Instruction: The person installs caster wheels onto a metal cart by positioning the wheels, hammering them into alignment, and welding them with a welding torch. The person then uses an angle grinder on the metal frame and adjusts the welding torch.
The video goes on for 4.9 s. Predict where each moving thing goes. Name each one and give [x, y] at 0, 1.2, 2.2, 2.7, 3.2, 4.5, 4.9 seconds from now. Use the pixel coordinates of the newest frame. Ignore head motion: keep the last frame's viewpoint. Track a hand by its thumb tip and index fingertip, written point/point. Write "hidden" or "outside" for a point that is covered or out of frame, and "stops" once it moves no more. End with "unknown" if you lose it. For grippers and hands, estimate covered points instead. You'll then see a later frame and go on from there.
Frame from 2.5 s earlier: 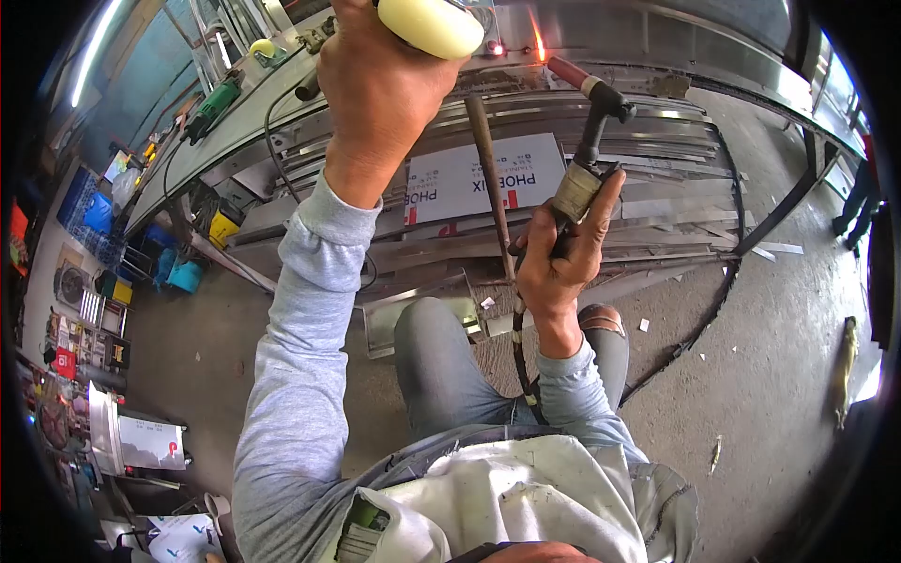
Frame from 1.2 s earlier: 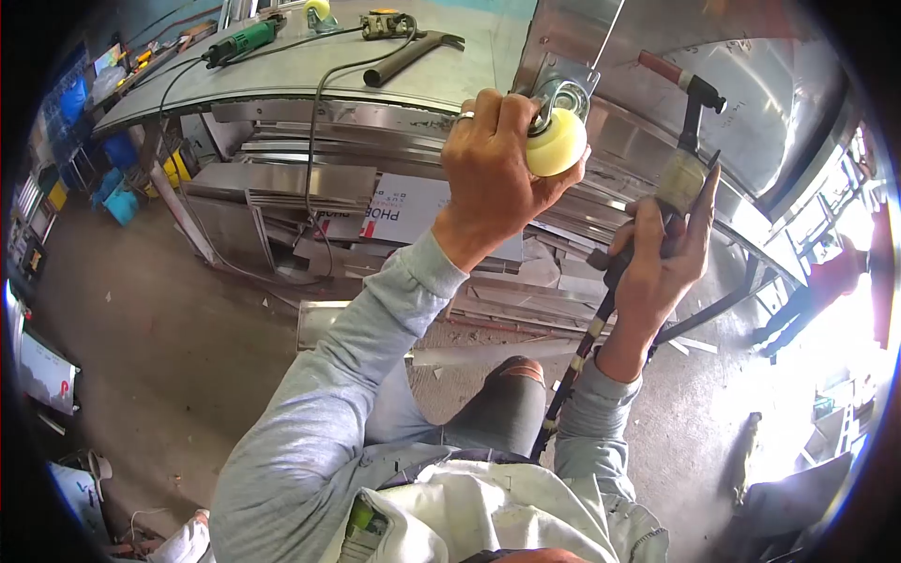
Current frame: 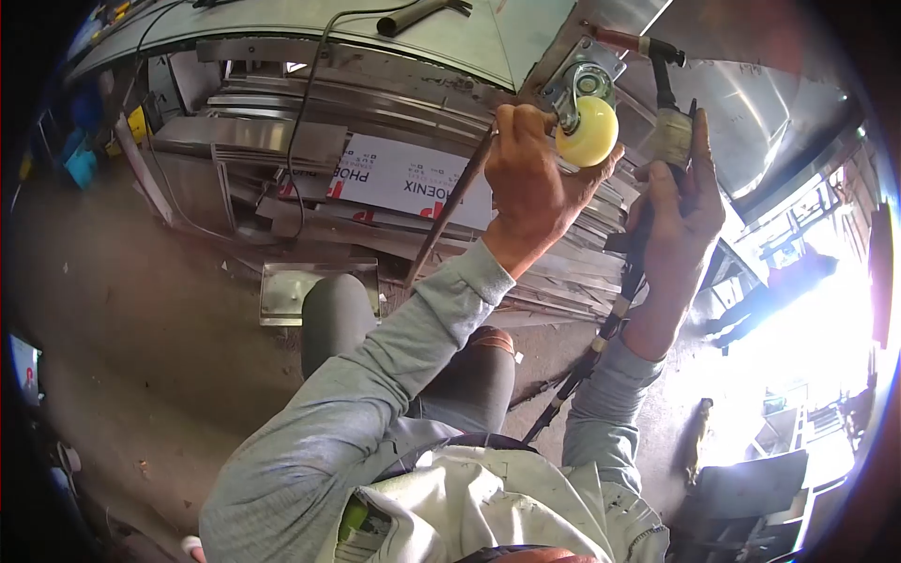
welding torch with taped handle and pink nozzle: [672, 141] [718, 162] [509, 311] [452, 350] [451, 382] stops
steel claw hammer: [420, 13] [420, 13] [420, 13] [422, 2] [504, 54] [620, 169] [625, 170]
left hand: [615, 154]/[552, 123] [612, 150]/[583, 96] [377, 69]/[377, 32] [406, 8]/[380, 6] [466, 177]/[446, 149] [599, 127]/[570, 59] [600, 126]/[570, 60]
right hand: [660, 166]/[694, 117] [682, 174]/[698, 152] [497, 336]/[498, 304] [442, 345]/[452, 322] [633, 242]/[644, 144] [631, 172]/[592, 169] [632, 173]/[594, 175]

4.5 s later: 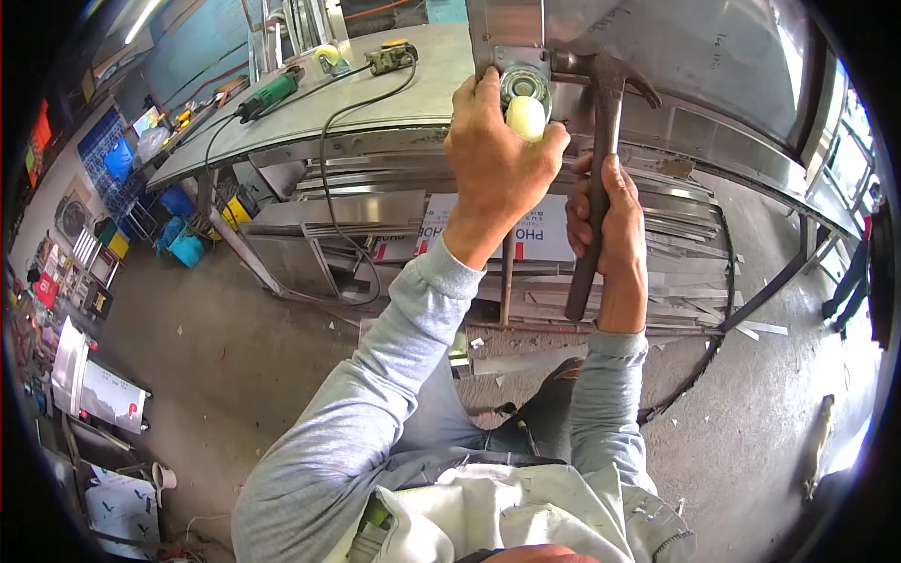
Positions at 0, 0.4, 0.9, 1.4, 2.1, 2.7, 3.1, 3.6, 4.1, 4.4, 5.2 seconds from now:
welding torch with taped handle and pink nozzle: [507, 410] [507, 410] [507, 410] [507, 410] [507, 410] [512, 413] [505, 403] [681, 323] [790, 211] [727, 44] [542, 38]
steel claw hammer: [604, 155] [607, 154] [610, 152] [604, 151] [419, 243] [392, 75] [363, 112] stops
cream swivel caster wheel: [525, 110] [524, 110] [522, 109] [522, 109] [525, 122] [525, 122] [525, 122] [523, 133] [525, 147] [529, 142] [532, 144]
left hand: [550, 124]/[494, 76] [551, 122]/[496, 76] [549, 123]/[494, 77] [546, 122]/[488, 77] [441, 187]/[440, 192] [412, 85]/[394, 71] [466, 110]/[453, 104] [520, 150]/[497, 150] [553, 150]/[529, 167] [547, 122]/[547, 157] [541, 133]/[551, 147]
right hand: [615, 154]/[580, 167] [615, 154]/[584, 172] [624, 154]/[592, 166] [613, 158]/[581, 167] [499, 322]/[494, 266] [500, 421]/[513, 408] [499, 401]/[505, 397] [676, 358]/[663, 359] [779, 273]/[751, 261] [746, 99]/[753, 88] [505, 86]/[609, 56]

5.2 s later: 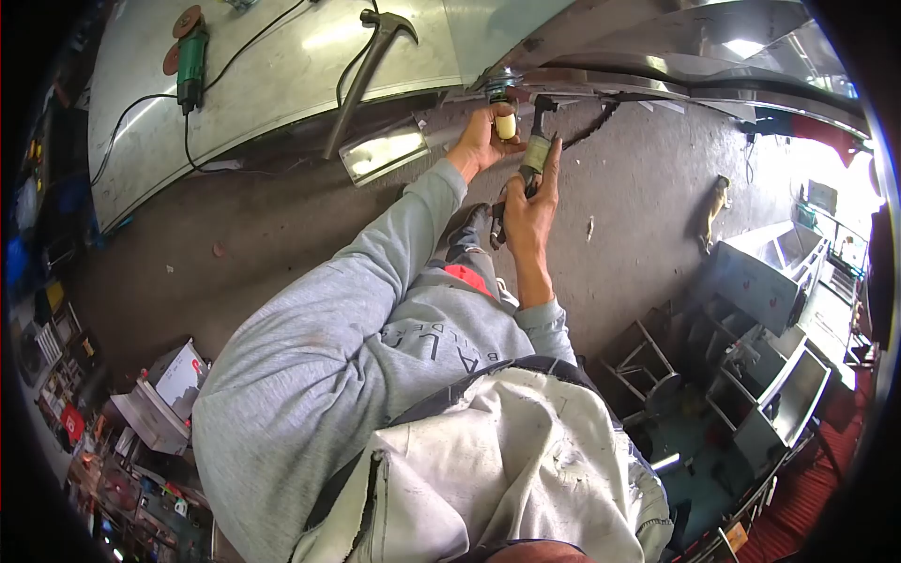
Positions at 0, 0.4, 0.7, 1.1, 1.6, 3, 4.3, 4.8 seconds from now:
welding torch with taped handle and pink nozzle: [535, 153] [530, 151] [528, 153] [506, 157] [478, 152] [478, 152] [482, 148] [492, 151]
left hand: [508, 109]/[511, 111] [501, 105]/[509, 112] [502, 101]/[510, 113] [493, 100]/[508, 106] [489, 105]/[509, 118] [498, 107]/[516, 121] stops
right hand: [519, 182]/[559, 141] [507, 176]/[550, 139] [502, 175]/[546, 141] [475, 170]/[530, 146] [459, 165]/[512, 151] [467, 169]/[514, 146] [469, 167]/[517, 151] [477, 168]/[516, 150]

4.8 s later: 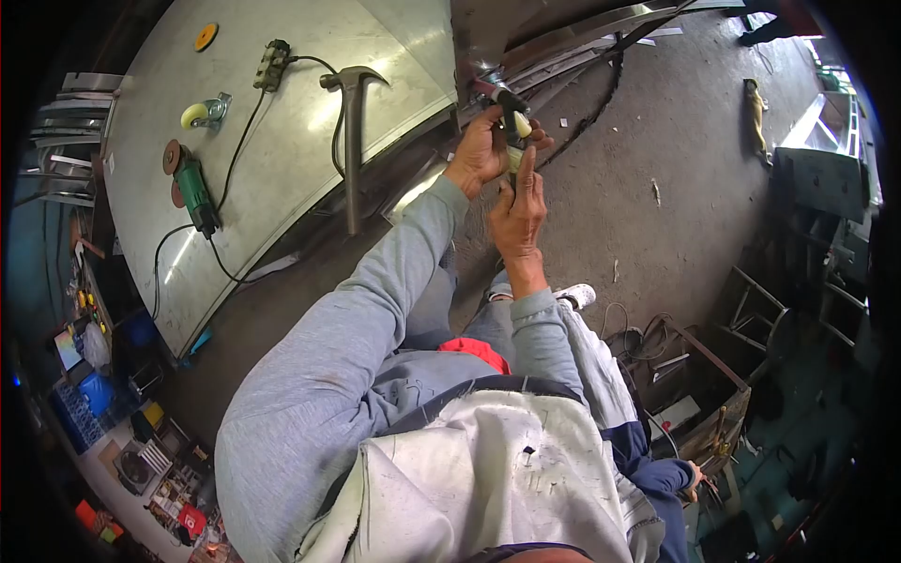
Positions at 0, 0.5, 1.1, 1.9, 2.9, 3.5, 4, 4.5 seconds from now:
welding torch with taped handle and pink nozzle: [515, 158] [545, 151] [508, 156] [521, 157] [509, 156] [501, 158] [535, 162] [532, 166]
right hand: [507, 183]/[536, 147] [535, 177]/[568, 130] [494, 188]/[536, 140] [501, 179]/[551, 141] [493, 180]/[542, 137] [486, 182]/[530, 138] [515, 183]/[565, 147] [515, 188]/[562, 149]

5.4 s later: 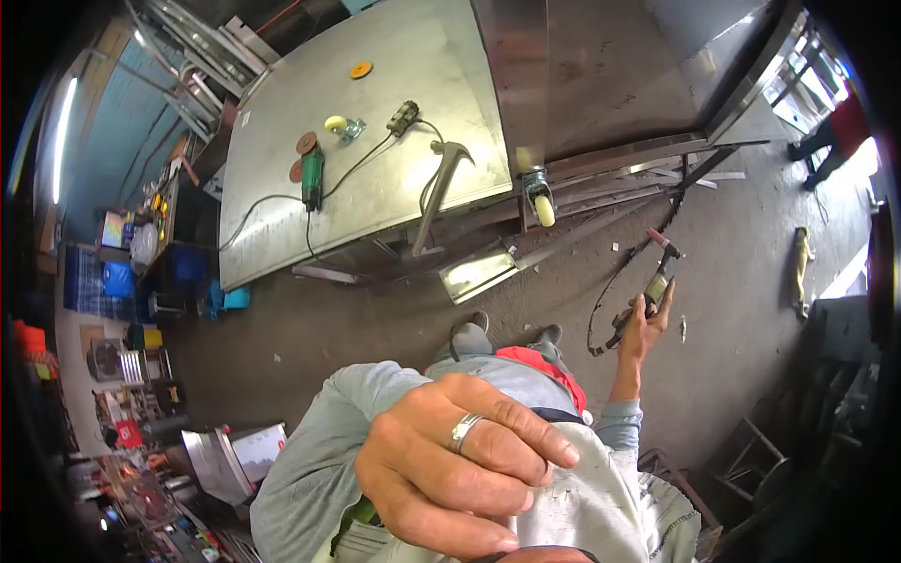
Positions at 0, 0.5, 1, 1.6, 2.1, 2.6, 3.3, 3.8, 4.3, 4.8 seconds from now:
welding torch with taped handle and pink nozzle: [656, 289] [669, 298] [664, 300] [622, 286] [660, 265] [684, 244] [622, 207] [617, 210] [614, 199] [596, 203]
steel claw hammer: [438, 190] [438, 190] [438, 190] [444, 180] [515, 246] [591, 221] [548, 208] stops
left hand: [498, 548]/[508, 527] [615, 443]/[632, 423] [541, 457]/[589, 445] [441, 216]/[421, 209] [509, 285]/[496, 287] [592, 254]/[590, 258] [538, 236]/[545, 244] [547, 233]/[547, 248] [541, 237]/[539, 251] [550, 233]/[548, 249]
right hand: [640, 297]/[673, 280] [653, 313]/[682, 298] [652, 312]/[678, 294] [607, 298]/[632, 278] [646, 272]/[649, 273] [669, 254]/[672, 250] [604, 216]/[607, 215] [598, 219]/[603, 218] [605, 215]/[607, 205] [597, 220]/[604, 181]

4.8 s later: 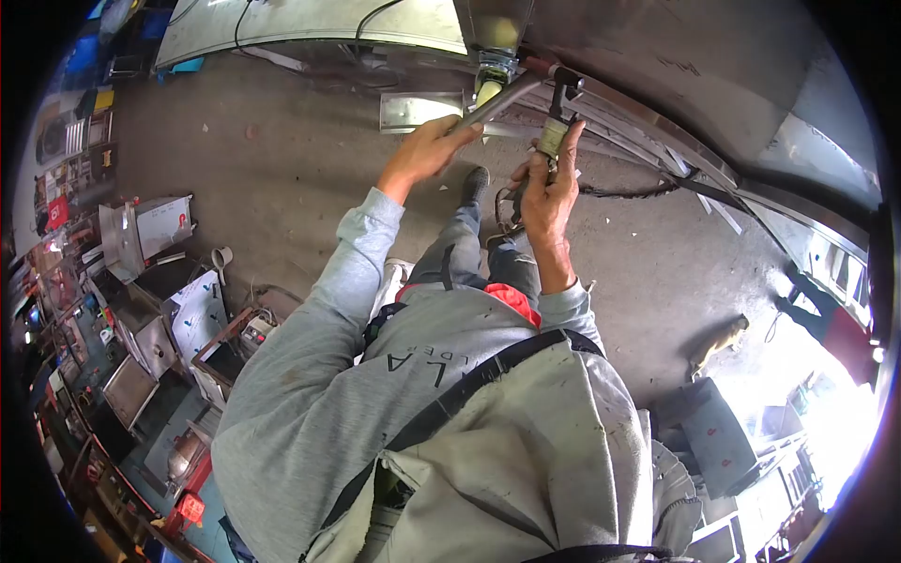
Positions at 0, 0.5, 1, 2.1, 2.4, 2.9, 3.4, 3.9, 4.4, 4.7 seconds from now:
welding torch with taped handle and pink nozzle: [553, 137] [557, 144] [529, 137] [506, 129] [504, 127] [499, 124] [517, 135] [506, 131] [501, 129] hidden
steel claw hammer: [493, 106] [499, 102] [498, 110] [491, 113] [498, 116] [508, 120] [482, 119] [483, 117] [490, 117] hidden
left hand: [475, 131]/[466, 145] [481, 122]/[471, 143] [469, 109]/[481, 146] [455, 99]/[490, 137] [456, 109]/[485, 137] [467, 104]/[494, 128] [450, 91]/[482, 132] [451, 95]/[488, 138] [453, 97]/[486, 138] [447, 105]/[475, 141]
right hand: [539, 156]/[583, 122] [543, 159]/[585, 132] [512, 145]/[557, 133] [482, 139]/[536, 130] [472, 136]/[519, 119] [477, 124]/[531, 112] [498, 138]/[549, 133] [487, 135]/[539, 130] [482, 130]/[536, 130] [477, 124]/[530, 120]

